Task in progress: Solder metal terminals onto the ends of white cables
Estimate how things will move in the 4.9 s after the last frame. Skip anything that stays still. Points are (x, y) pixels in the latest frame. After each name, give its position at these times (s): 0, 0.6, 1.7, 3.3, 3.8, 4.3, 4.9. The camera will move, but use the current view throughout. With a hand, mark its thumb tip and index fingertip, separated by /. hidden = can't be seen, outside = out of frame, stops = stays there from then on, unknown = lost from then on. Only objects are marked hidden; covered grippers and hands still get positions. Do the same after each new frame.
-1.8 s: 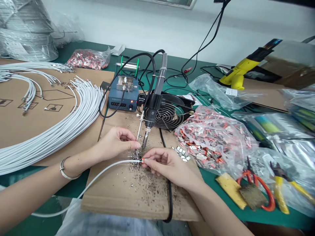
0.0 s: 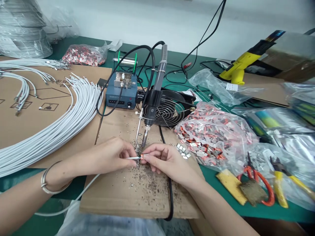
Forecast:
white cable: hidden hidden hidden hidden (51, 115) (160, 198) (146, 232)
left hand: (138, 163)/(134, 163) (136, 154)/(135, 160) (136, 154)/(139, 161) (95, 184)/(101, 183) (49, 126)/(44, 129) (165, 209)/(166, 223) outside

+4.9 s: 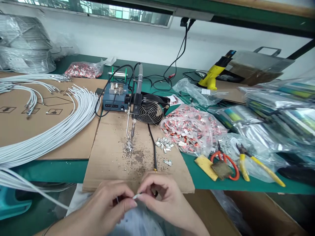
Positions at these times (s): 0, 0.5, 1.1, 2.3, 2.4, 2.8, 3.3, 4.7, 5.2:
white cable: (136, 197) (128, 194) (129, 182) (129, 181) (129, 181) (130, 181) hidden (98, 162) (99, 161)
left hand: (138, 201)/(131, 212) (132, 194)/(133, 202) (132, 187)/(129, 195) (129, 182)/(129, 191) (129, 182)/(129, 191) (133, 183)/(130, 190) unknown
right hand: (137, 196)/(139, 198) (155, 168)/(160, 182) (132, 177)/(135, 185) (133, 182)/(132, 179) (131, 180)/(131, 181) (131, 179)/(135, 185) (181, 136)/(179, 136) (136, 143)/(140, 145) (132, 139)/(134, 141)

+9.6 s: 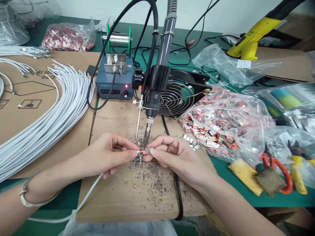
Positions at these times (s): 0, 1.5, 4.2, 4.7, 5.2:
white cable: (94, 186) (91, 210) hidden hidden hidden
small metal terminal with orange end: (148, 151) (144, 165) hidden hidden hidden
white cable: hidden hidden hidden (34, 109) outside
left hand: (141, 152)/(141, 156) (139, 165)/(140, 171) (54, 137)/(46, 124) (26, 125)/(33, 114) unknown
right hand: (148, 150)/(147, 150) (148, 164)/(143, 163) unknown

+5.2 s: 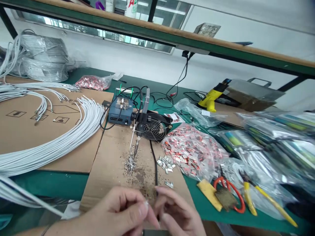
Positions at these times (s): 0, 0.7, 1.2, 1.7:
white cable: (146, 205) (131, 214) (129, 223) (125, 215)
left hand: (149, 207)/(152, 227) (138, 223)/(123, 226) (131, 222)/(126, 235) (128, 218)/(119, 228)

